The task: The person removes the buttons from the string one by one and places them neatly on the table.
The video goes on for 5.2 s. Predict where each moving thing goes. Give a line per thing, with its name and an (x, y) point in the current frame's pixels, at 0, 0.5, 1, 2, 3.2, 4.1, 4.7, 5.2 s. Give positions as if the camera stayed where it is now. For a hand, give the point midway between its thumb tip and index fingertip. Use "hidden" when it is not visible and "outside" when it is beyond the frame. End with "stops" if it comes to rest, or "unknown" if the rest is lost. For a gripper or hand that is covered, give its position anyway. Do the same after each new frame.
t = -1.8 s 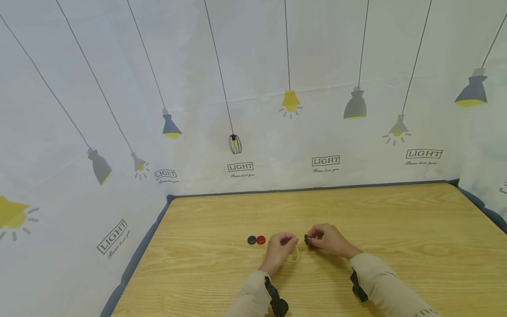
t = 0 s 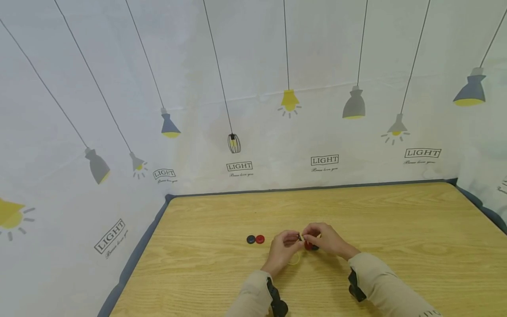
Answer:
black button: (300, 238) (289, 236) (276, 236) (257, 239) (242, 239) stops
yellow string: (296, 257) (292, 244) (284, 239) (283, 241) stops
left hand: (300, 233) (289, 233) (277, 232) (258, 236) (246, 235) (243, 234) (242, 232) (258, 229)

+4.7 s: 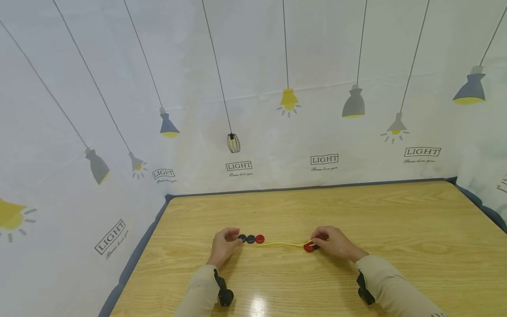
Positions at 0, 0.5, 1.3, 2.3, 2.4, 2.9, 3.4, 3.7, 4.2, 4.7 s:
yellow string: (283, 244) (283, 244) (297, 246) (300, 245) (300, 246) (300, 248) (300, 249) (299, 250) stops
left hand: (242, 231) (258, 228) (293, 233) (300, 235) (299, 235) (300, 235) (300, 237) stops

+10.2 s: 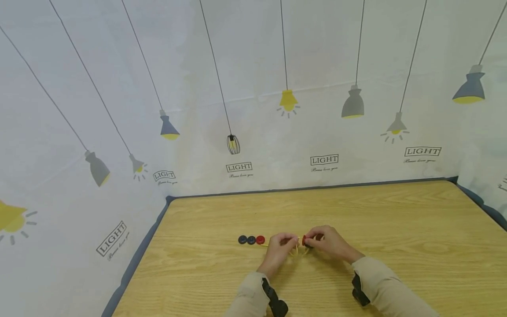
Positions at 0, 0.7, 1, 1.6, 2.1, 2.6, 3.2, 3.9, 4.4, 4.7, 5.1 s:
red button: (304, 240) (304, 238) (302, 238) (302, 240) (293, 238) (283, 237) (268, 234) (255, 233) (242, 236) (236, 236) (232, 238)
black button: (309, 246) (310, 248) (310, 249) (309, 249) (309, 250) (320, 250) (323, 251) (329, 247) stops
yellow string: (297, 250) (299, 251) (299, 255) (299, 256) (296, 242) (296, 239) (289, 238) (290, 238) (292, 243) stops
left hand: (296, 234) (298, 236) (301, 235) (301, 235) (294, 234) (284, 234) (270, 231) (257, 232) (245, 232) (240, 232) (236, 234)
right hand: (303, 236) (302, 234) (302, 235) (302, 235) (304, 236) (313, 237) (317, 238) (322, 237) stops

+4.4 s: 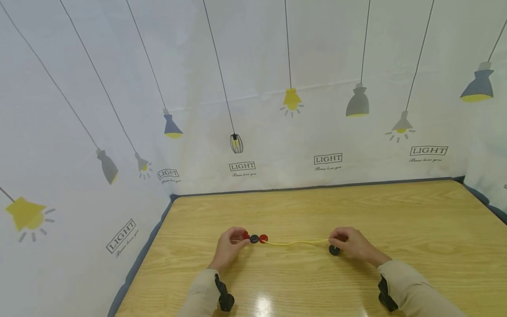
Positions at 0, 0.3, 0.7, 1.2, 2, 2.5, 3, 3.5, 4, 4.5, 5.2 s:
red button: (246, 235) (239, 235) (236, 237) stops
black button: (334, 250) (335, 250) (334, 250) (334, 250) (333, 251) (329, 250) (325, 249) (323, 250) (322, 251) (321, 251) (317, 252)
yellow string: (295, 242) (296, 242) (296, 243) (296, 243) (296, 243) (296, 242) (295, 242) (308, 245) (313, 245) (310, 251) (308, 251)
left hand: (249, 231) (243, 231) (239, 232) (238, 233) (238, 233) (247, 230) (277, 234) (305, 236) (313, 239) stops
right hand: (326, 237) (326, 236) (326, 236) (326, 236) (325, 237) (321, 236) (317, 236) (315, 236) (314, 238) (314, 238) (315, 243)

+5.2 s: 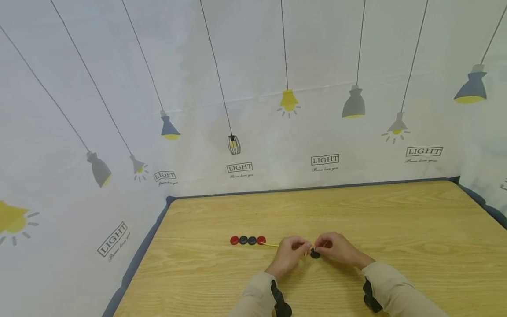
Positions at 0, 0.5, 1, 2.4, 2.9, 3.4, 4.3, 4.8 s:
black button: (314, 253) (314, 253) (313, 253) (311, 251) (310, 250) (309, 250) (312, 245) (308, 242)

